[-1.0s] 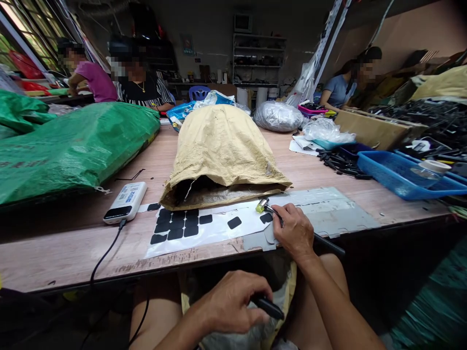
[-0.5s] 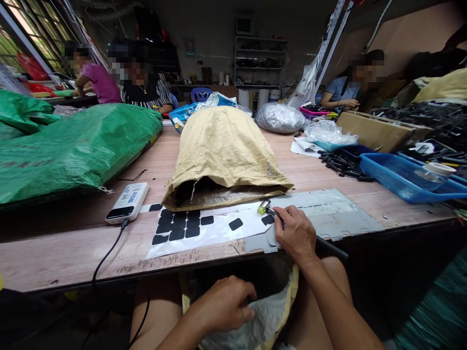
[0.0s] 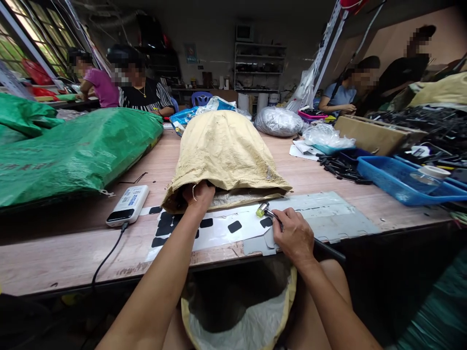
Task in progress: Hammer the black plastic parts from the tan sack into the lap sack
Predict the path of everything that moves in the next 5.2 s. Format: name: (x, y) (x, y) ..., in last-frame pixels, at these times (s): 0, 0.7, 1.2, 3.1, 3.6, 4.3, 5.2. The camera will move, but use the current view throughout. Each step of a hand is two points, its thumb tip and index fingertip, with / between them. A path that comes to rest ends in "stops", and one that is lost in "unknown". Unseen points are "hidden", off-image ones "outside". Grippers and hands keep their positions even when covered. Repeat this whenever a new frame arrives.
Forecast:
small mallet with yellow tip and black handle: (296, 232) (296, 233) (294, 238) (292, 223) (292, 224) (295, 221) (286, 249)
left hand: (212, 184)/(207, 181) (250, 230)/(250, 226) (249, 231)/(251, 226) (244, 328)/(247, 305) (190, 199)/(186, 196) (246, 229)/(246, 226) (246, 230)/(245, 227)
right hand: (276, 219)/(273, 211) (277, 219)/(273, 211) (281, 224)/(272, 211) (274, 211)/(269, 205) (274, 211)/(269, 204) (276, 208)/(271, 201) (266, 229)/(256, 218)

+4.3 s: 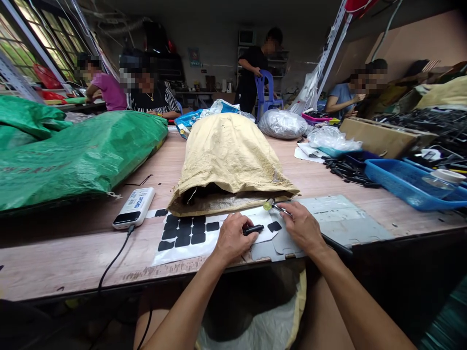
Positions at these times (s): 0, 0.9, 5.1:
small mallet with yellow tip and black handle: (304, 226) (297, 255) (301, 226)
left hand: (253, 233)/(252, 230) (253, 234)/(252, 231) (235, 194)/(235, 190)
right hand: (283, 212)/(277, 205) (275, 233)/(264, 222) (280, 215)/(276, 210)

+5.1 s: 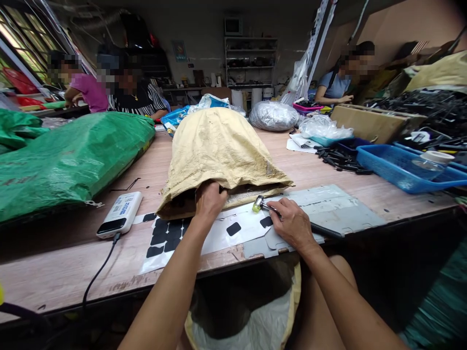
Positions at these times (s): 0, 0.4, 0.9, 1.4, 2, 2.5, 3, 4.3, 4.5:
small mallet with yellow tip and black handle: (294, 220) (293, 219) (291, 245) (280, 253) (291, 227) stops
black plastic part: hidden (238, 226) (239, 228) (234, 229) (240, 231) (255, 258) hidden hidden hidden
left hand: (225, 192)/(226, 188) (241, 231)/(242, 225) (243, 232)/(244, 227) (242, 232)/(242, 233) (241, 239)/(242, 230) (257, 268)/(261, 260) (242, 326)/(246, 313) (263, 188)/(262, 186) (259, 192)/(261, 187)
right hand: (273, 210)/(268, 205) (274, 210)/(266, 204) (271, 234)/(259, 218) (260, 238)/(244, 224) (269, 215)/(262, 209) stops

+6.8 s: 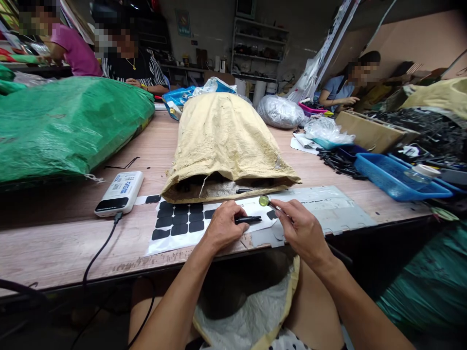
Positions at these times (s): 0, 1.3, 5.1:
small mallet with yellow tip and black handle: (301, 228) (298, 212) (298, 211)
open woven sack with white lining: (247, 299) (245, 303) (236, 298)
left hand: (245, 225)/(247, 220) (240, 315)/(239, 305) unknown
right hand: (280, 212)/(271, 200) (279, 201)/(273, 194) (263, 286)/(253, 279)

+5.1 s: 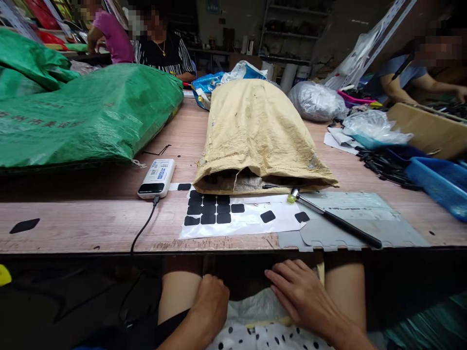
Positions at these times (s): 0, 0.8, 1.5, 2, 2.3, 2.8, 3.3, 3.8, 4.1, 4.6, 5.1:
small mallet with yellow tip and black handle: (332, 218) (332, 219) (332, 219) (328, 241) (322, 241) (321, 240) (331, 227) (324, 212) stops
open woven sack with white lining: (257, 290) (268, 288) (268, 288) (268, 288) (268, 288) (268, 288) (268, 288) (268, 288) (268, 288) (258, 289) (250, 290)
black plastic part: hidden hidden (269, 198) (264, 213) (263, 213) (264, 212) (264, 212) (263, 212) (284, 236) hidden hidden
right hand: (286, 285)/(274, 276) (317, 206)/(314, 199) (314, 207)/(309, 199) (311, 227)/(304, 207) (303, 228)/(292, 209) (300, 227)/(286, 208) (309, 213)/(300, 197) (309, 205)/(300, 198) stops

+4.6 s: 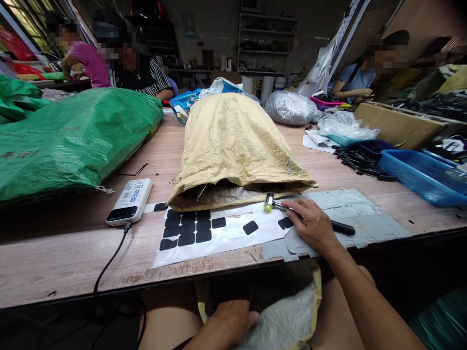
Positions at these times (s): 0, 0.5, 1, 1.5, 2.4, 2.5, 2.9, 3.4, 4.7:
small mallet with yellow tip and black handle: (306, 216) (306, 214) (306, 215) (308, 217) (315, 219) (314, 226) (302, 235) (301, 232) (303, 213)
right hand: (290, 210)/(282, 203) (291, 210)/(283, 203) (290, 210)/(283, 203) (292, 212)/(285, 206) (297, 210)/(287, 197) (295, 215)/(282, 199) (286, 226)/(269, 212) (279, 221)/(266, 207) (286, 206)/(279, 200)

